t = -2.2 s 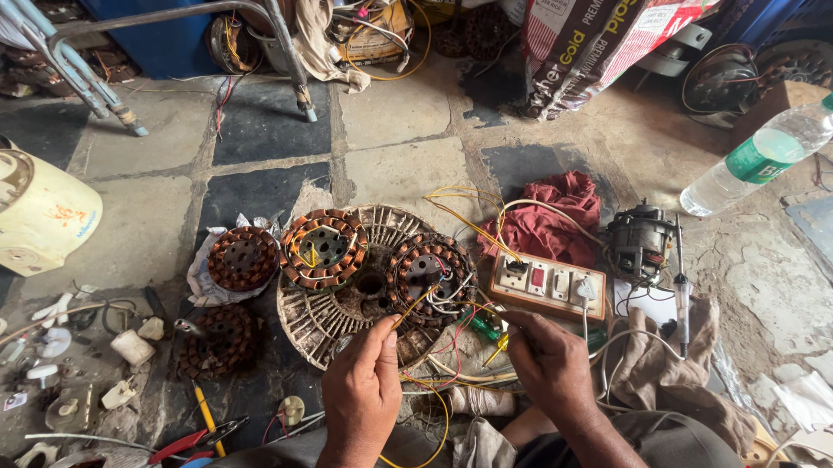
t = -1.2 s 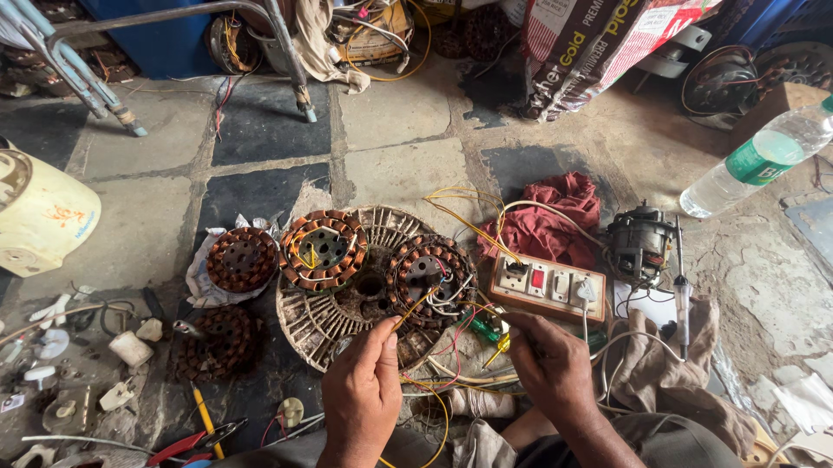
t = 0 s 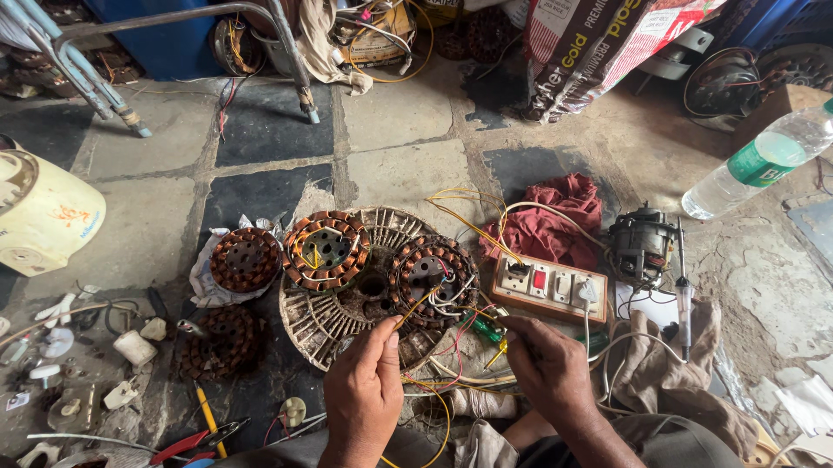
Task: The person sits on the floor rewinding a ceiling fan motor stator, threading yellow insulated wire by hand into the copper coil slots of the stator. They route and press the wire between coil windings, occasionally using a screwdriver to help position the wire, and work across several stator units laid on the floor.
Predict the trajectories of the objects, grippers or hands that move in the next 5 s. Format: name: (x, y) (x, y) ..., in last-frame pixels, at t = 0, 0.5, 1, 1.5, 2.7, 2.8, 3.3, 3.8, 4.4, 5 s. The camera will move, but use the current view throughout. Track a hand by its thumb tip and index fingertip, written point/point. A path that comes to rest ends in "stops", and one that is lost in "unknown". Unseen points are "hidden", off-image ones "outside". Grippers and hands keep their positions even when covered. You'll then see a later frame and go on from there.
yellow insulated wire leads: (442, 406) (443, 406) (442, 402) (444, 404) (444, 404) (443, 404) (417, 396) (370, 441) (365, 441) (358, 427)
left hand: (392, 336)/(393, 320) (392, 336)/(394, 320) (392, 315)/(391, 298) (396, 315)/(395, 298) (395, 317)/(394, 300) (390, 317)/(388, 301) (406, 386)/(416, 379) (308, 368)/(321, 363) (299, 357)/(312, 353) (282, 344)/(294, 337)
right hand: (512, 338)/(506, 320) (505, 341)/(499, 321) (506, 340)/(499, 320) (505, 340)/(501, 320) (506, 345)/(501, 325) (507, 345)/(501, 325) (467, 390)/(468, 376) outside (468, 452)/(458, 411) outside/(488, 466)

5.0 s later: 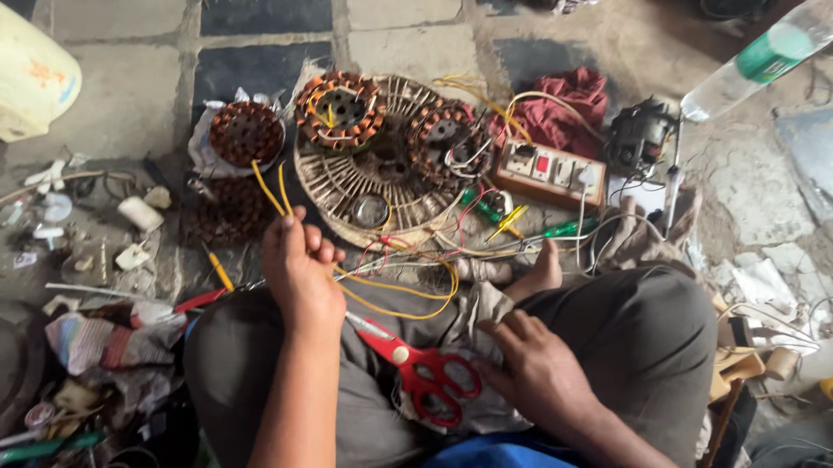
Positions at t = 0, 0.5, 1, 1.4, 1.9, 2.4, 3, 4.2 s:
yellow insulated wire leads: (364, 294) (453, 230) (366, 293) (369, 291) (365, 292) (360, 299) (360, 304) (412, 243)
yellow-handled screwdriver: (506, 222) (506, 222) (506, 222) (506, 222) (506, 222) (506, 222) hidden (513, 191)
left hand: (291, 215)/(302, 211) (443, 239)/(452, 237) (309, 238)/(324, 232) (317, 230)/(334, 226) (314, 234)/(331, 232) (310, 243)/(327, 239) (311, 235)/(328, 234) (377, 176)/(392, 176)
right hand: (480, 371)/(481, 327) (503, 304)/(497, 278) (530, 410)/(507, 379) (521, 448)/(495, 408) (506, 415)/(487, 371) (534, 386)/(521, 387) (493, 230)/(486, 222) (465, 210)/(469, 204)

